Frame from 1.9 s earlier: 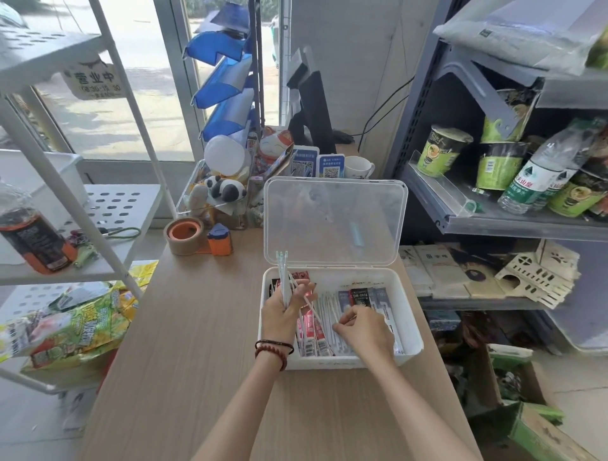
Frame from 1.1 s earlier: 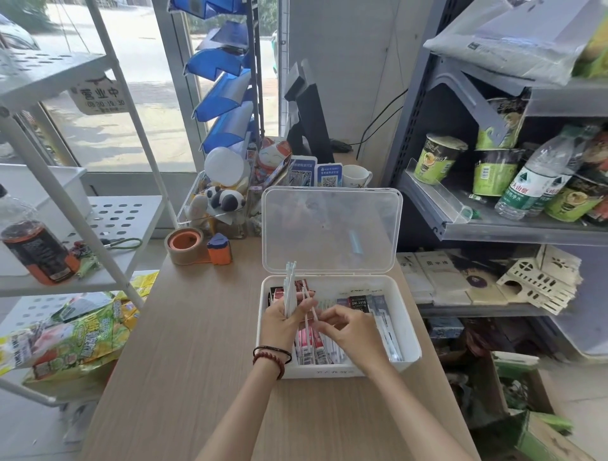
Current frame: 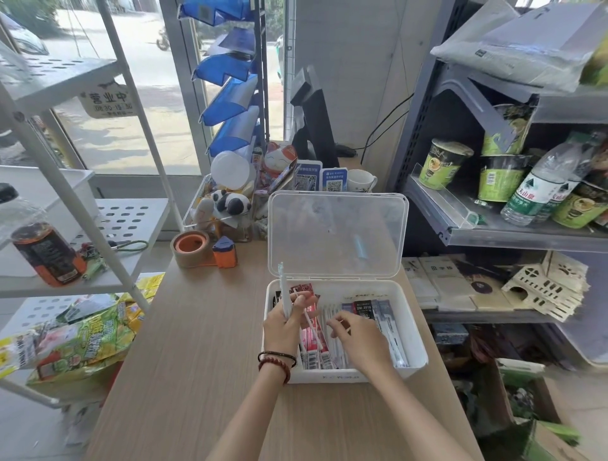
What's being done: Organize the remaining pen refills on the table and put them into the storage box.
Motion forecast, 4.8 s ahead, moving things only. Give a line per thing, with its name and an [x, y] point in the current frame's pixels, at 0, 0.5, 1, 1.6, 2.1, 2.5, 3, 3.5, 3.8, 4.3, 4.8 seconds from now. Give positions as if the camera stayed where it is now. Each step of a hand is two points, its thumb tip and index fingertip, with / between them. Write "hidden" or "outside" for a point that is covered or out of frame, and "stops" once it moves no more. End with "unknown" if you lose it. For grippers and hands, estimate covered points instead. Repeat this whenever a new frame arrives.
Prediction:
bunch of white pen refills: [285, 293] [293, 294] [288, 292] [303, 295] [309, 296] [319, 302] [310, 305] [298, 305] [300, 299] [290, 298] [293, 298]
single white pen refill: hidden [314, 325] [318, 312] [335, 335] hidden hidden hidden hidden hidden hidden hidden
single white pen refill: hidden hidden hidden hidden hidden [329, 307] [349, 312] [340, 329] hidden hidden hidden
single white pen refill: hidden hidden hidden hidden hidden hidden hidden hidden [313, 318] [331, 317] [339, 335]
left hand: [303, 295]/[311, 295] [311, 298]/[318, 297] [306, 295]/[312, 293] [316, 295]/[312, 308] [319, 302]/[317, 317] [330, 304]/[331, 313] [315, 312]/[318, 322] [306, 306]/[311, 312] [310, 303]/[319, 309] [304, 299]/[310, 302] [304, 299]/[314, 302]
right hand: [329, 317]/[328, 325] [311, 337]/[315, 333] [322, 332]/[324, 333] [332, 334]/[336, 335] [322, 315]/[324, 323] [332, 309]/[330, 309] [350, 297]/[351, 299] [337, 323]/[340, 322] [320, 318]/[326, 314] [336, 323]/[337, 322] [332, 317]/[337, 319]

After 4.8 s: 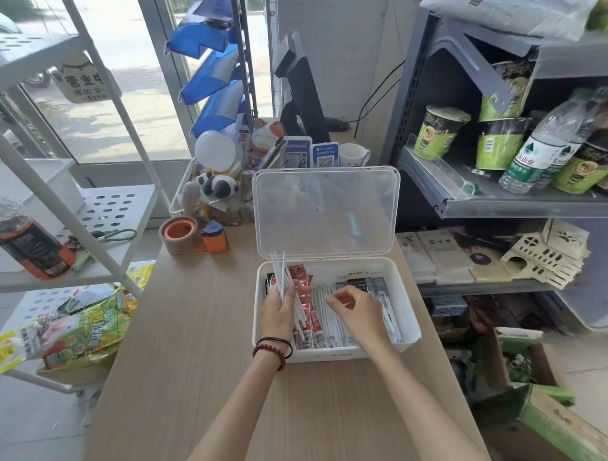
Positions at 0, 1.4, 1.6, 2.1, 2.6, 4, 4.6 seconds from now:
bunch of white pen refills: [282, 279] [296, 276] [291, 274] [281, 274] [292, 275] stops
single white pen refill: hidden [311, 307] [312, 294] [329, 311] hidden hidden hidden
left hand: [294, 281]/[304, 283] [306, 282]/[316, 285] [302, 280]/[309, 279] [293, 278]/[302, 283] [302, 280]/[314, 281] [296, 279]/[307, 283] [294, 275]/[305, 296]
right hand: [324, 297]/[329, 299] [310, 312]/[312, 305] [317, 305]/[318, 304] [331, 315]/[332, 315] [309, 304]/[310, 307] [315, 317]/[313, 313] [326, 312]/[330, 313]

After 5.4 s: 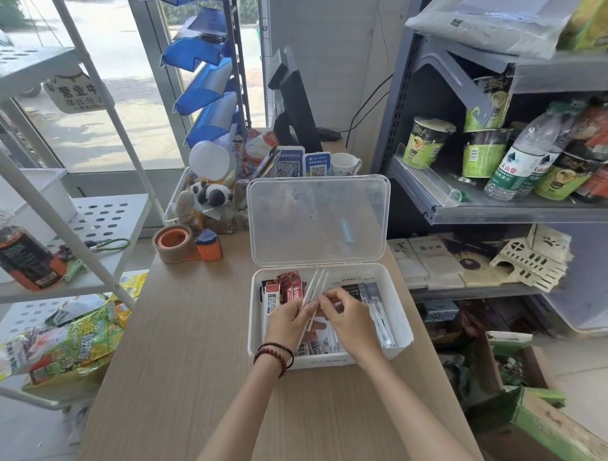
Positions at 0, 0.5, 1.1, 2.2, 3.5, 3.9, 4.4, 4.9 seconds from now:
bunch of white pen refills: [313, 294] [289, 287] [286, 286] [279, 283] [285, 280] [278, 285] [294, 286] [299, 285]
left hand: [315, 301]/[320, 307] [297, 290]/[307, 297] [295, 288]/[306, 293] [284, 285]/[299, 290] [291, 285]/[303, 281] [286, 286]/[299, 279] [302, 287]/[312, 279] [308, 295]/[304, 280]
right hand: [319, 295]/[319, 302] [335, 303]/[335, 306] [320, 297]/[325, 308] [326, 319]/[330, 320] [320, 316]/[325, 324] [316, 317]/[326, 327] [303, 309]/[304, 317] [325, 312]/[328, 310]

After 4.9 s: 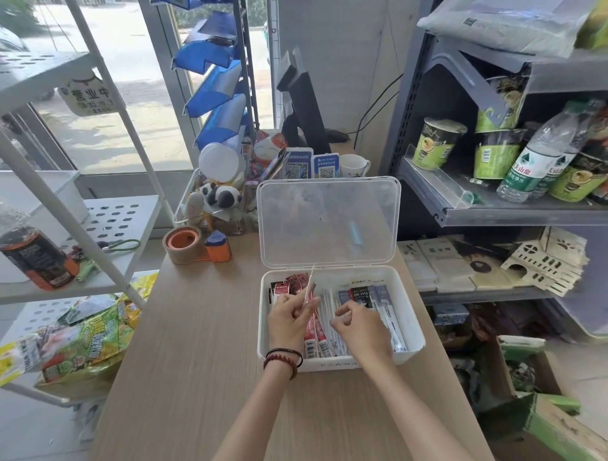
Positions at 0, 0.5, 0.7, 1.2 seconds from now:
bunch of white pen refills: [309, 287] [312, 293] [323, 295] [340, 298]
left hand: [318, 298]/[314, 283] [325, 303]/[311, 293] [326, 306]/[320, 305] [338, 315]/[335, 307]
right hand: [334, 315]/[338, 312] [329, 308]/[333, 317] [325, 303]/[326, 314] [338, 297]/[336, 304]

